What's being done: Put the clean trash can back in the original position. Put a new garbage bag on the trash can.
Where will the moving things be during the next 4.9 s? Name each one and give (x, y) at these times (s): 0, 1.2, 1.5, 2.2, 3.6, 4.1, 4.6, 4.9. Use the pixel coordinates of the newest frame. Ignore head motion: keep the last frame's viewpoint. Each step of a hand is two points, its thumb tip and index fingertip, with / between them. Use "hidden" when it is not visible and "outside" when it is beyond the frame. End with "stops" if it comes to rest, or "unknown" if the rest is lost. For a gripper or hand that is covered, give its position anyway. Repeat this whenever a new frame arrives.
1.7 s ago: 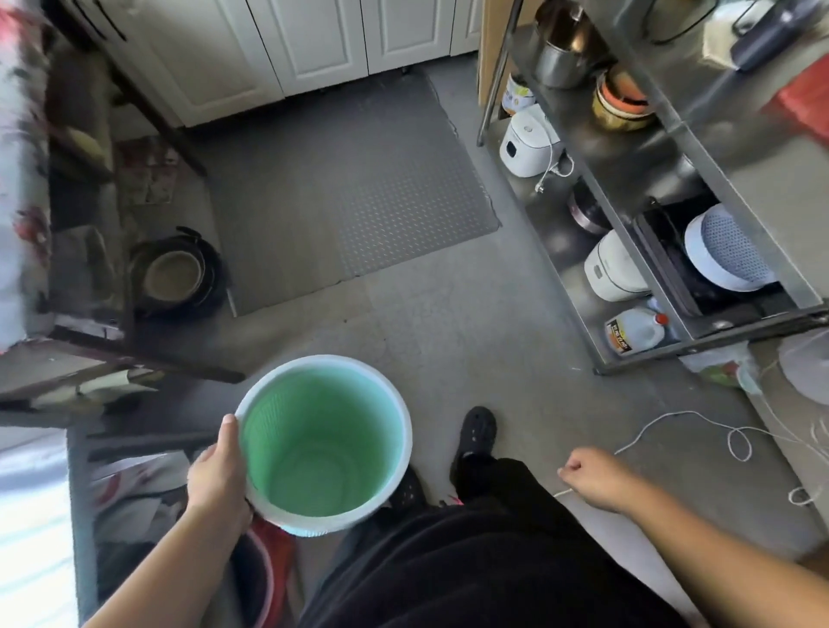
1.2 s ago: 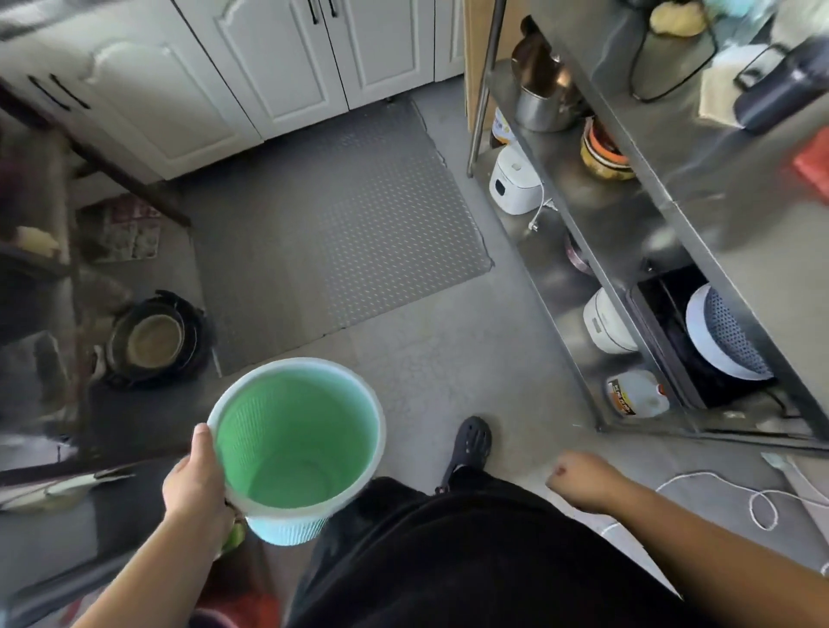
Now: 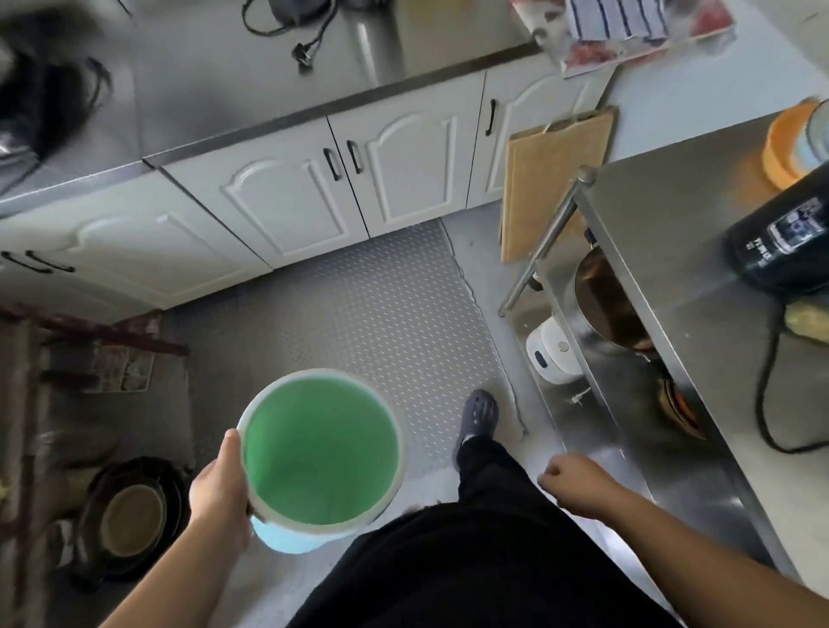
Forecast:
mint green trash can: (320, 457) (422, 260) (441, 267) (447, 269) stops
left hand: (234, 431)/(258, 455) (379, 256)/(388, 263) (403, 259)/(410, 268) (404, 267)/(409, 279) (372, 235)/(358, 241) (404, 240)/(394, 236) (488, 325)/(481, 324) (641, 504)/(624, 502)
right hand: (545, 484)/(563, 493) (457, 316)/(462, 313) (455, 321)/(457, 325) (456, 313)/(458, 317) (492, 294)/(499, 298) (521, 357)/(516, 364) outside outside

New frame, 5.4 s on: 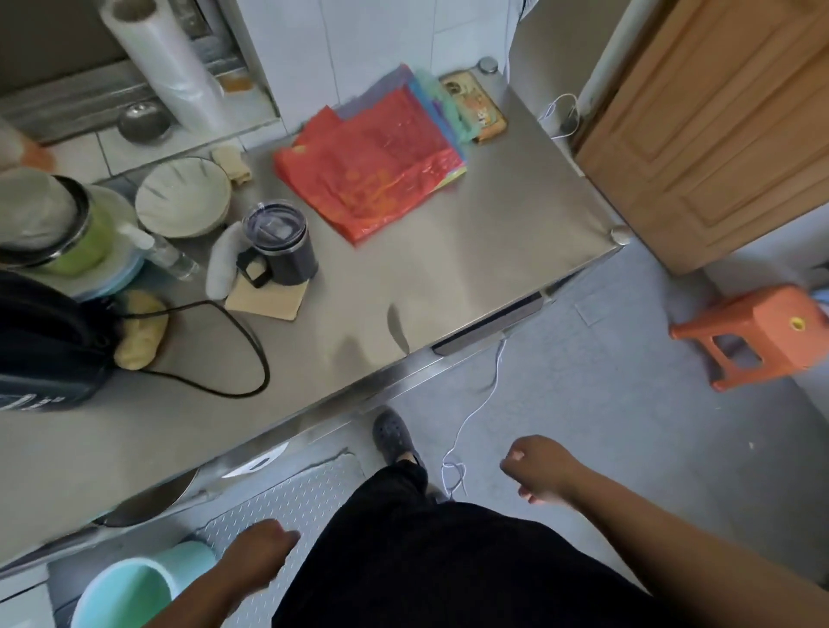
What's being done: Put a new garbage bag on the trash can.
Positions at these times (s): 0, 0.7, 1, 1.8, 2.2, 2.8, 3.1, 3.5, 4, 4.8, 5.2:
red plastic garbage bag: (370, 163) (370, 163) (370, 163) (384, 163) (370, 197) (380, 333) (331, 529) (365, 557) (220, 585) outside outside
left hand: (291, 540)/(278, 556) (348, 421)/(342, 436) (358, 424)/(354, 440) (381, 395)/(373, 420) (377, 417)/(382, 435) (371, 561)/(386, 570) outside outside outside outside outside
right hand: (513, 465)/(518, 479) (447, 252)/(455, 257) (423, 167)/(432, 172) (413, 132)/(407, 145) (409, 192)/(399, 177) (363, 310)/(355, 323) (329, 556)/(334, 555) (351, 603)/(359, 578) (202, 609)/(216, 609) outside outside

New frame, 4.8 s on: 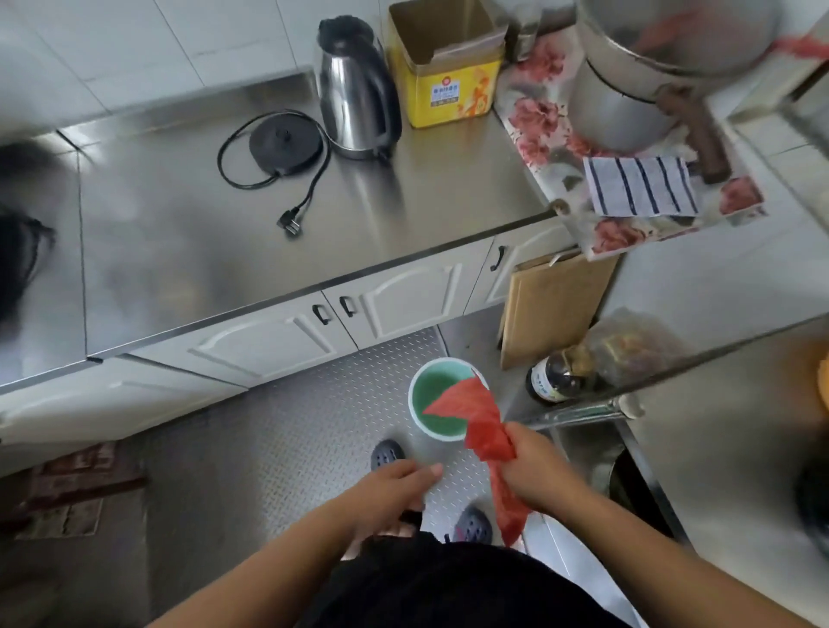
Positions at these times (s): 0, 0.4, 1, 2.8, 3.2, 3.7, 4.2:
red plastic garbage bag: (490, 447) (408, 354) (414, 352) (408, 368) (433, 367) (466, 402) (460, 368)
left hand: (440, 469)/(441, 484) (414, 361)/(421, 356) (447, 357)/(451, 350) (389, 335)/(398, 337) (436, 367)/(450, 362) (455, 319)/(454, 330) (408, 321)/(423, 316)
right hand: (492, 453)/(489, 452) (401, 404)/(403, 370) (420, 320)/(420, 335) (478, 324)/(490, 323) (448, 321)/(451, 329) (448, 323)/(473, 329) (478, 336)/(500, 338)

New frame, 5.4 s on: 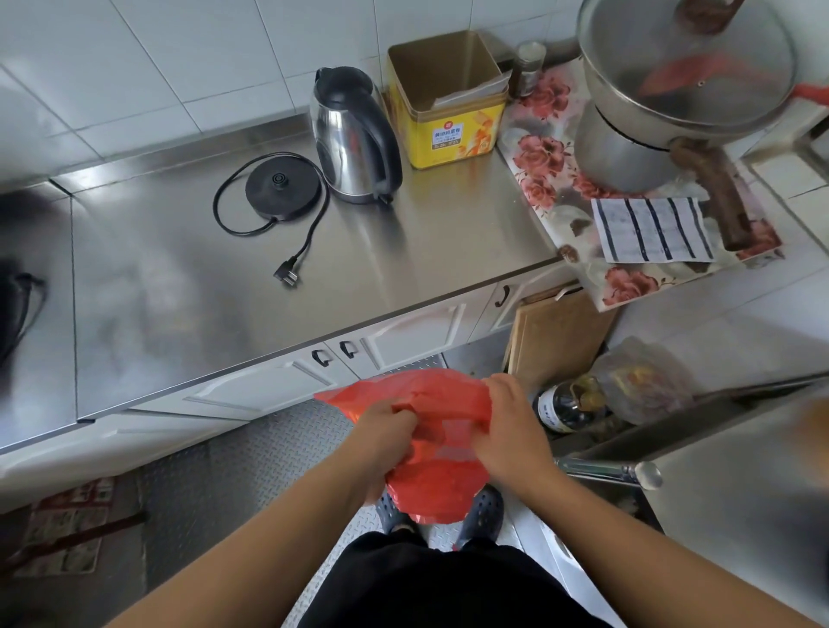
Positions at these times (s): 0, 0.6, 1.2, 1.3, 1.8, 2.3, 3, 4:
red plastic garbage bag: (430, 440) (455, 463) (465, 460) (458, 451) (448, 434) (450, 440) (451, 449) (450, 449)
left hand: (417, 422)/(440, 420) (359, 421)/(358, 425) (421, 438)/(423, 431) (427, 448)/(427, 438) (417, 451)/(420, 448) (429, 450)/(440, 436) (436, 430)/(436, 431) (411, 472)/(413, 466)
right hand: (466, 424)/(476, 395) (510, 416)/(505, 401) (503, 446)/(513, 454) (498, 442)/(501, 448) (471, 441)/(469, 430) (466, 444)/(467, 437) (458, 436)/(460, 438) (493, 455)/(492, 456)

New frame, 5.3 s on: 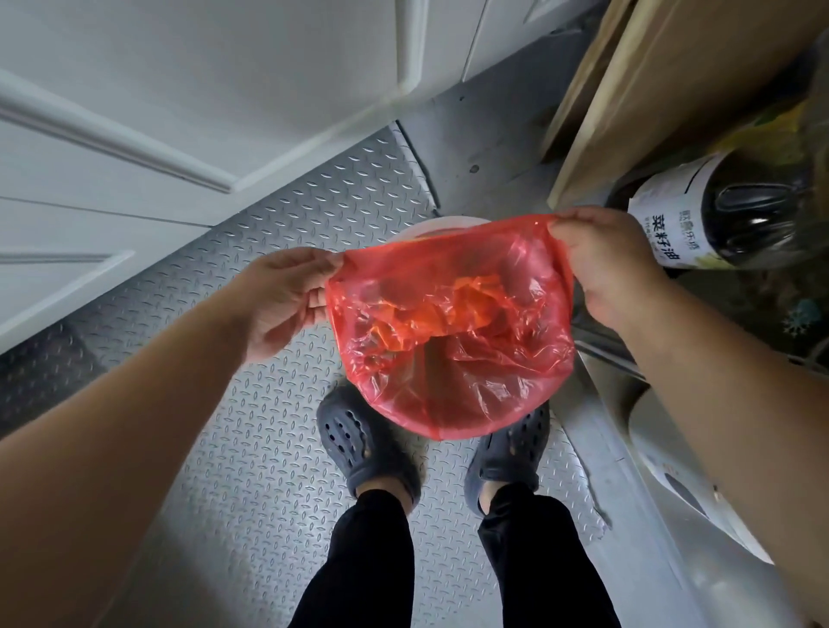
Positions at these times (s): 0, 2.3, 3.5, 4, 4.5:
left hand: (342, 266)/(352, 278) (447, 243)/(449, 254) (443, 386)/(440, 376) (402, 196)/(404, 210) (422, 231)/(428, 238)
right hand: (546, 230)/(535, 226) (453, 372)/(452, 356) (406, 287)/(415, 289) (503, 230)/(500, 230) (505, 221)/(505, 228)

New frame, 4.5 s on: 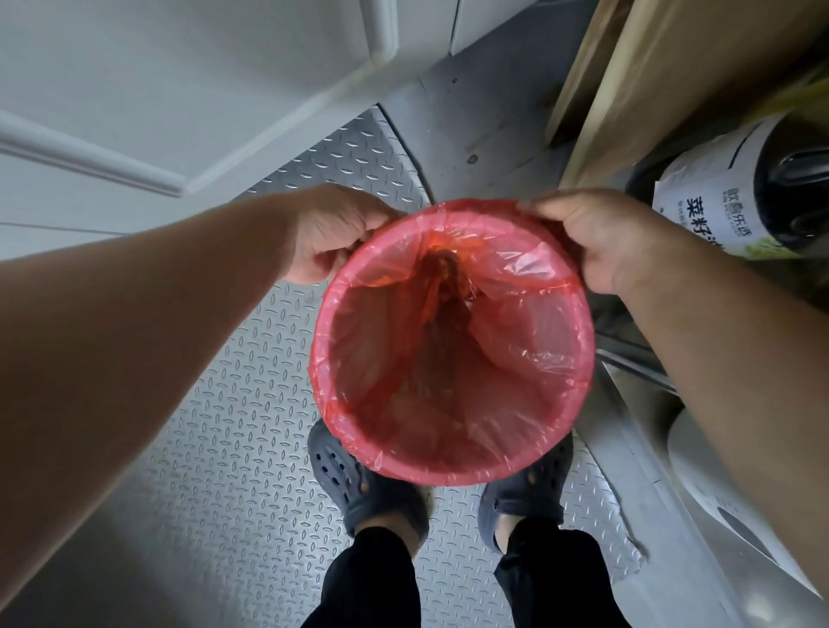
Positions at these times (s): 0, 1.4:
left hand: (408, 228)/(417, 237) (320, 317)/(342, 329)
right hand: (510, 212)/(509, 220) (559, 364)/(551, 353)

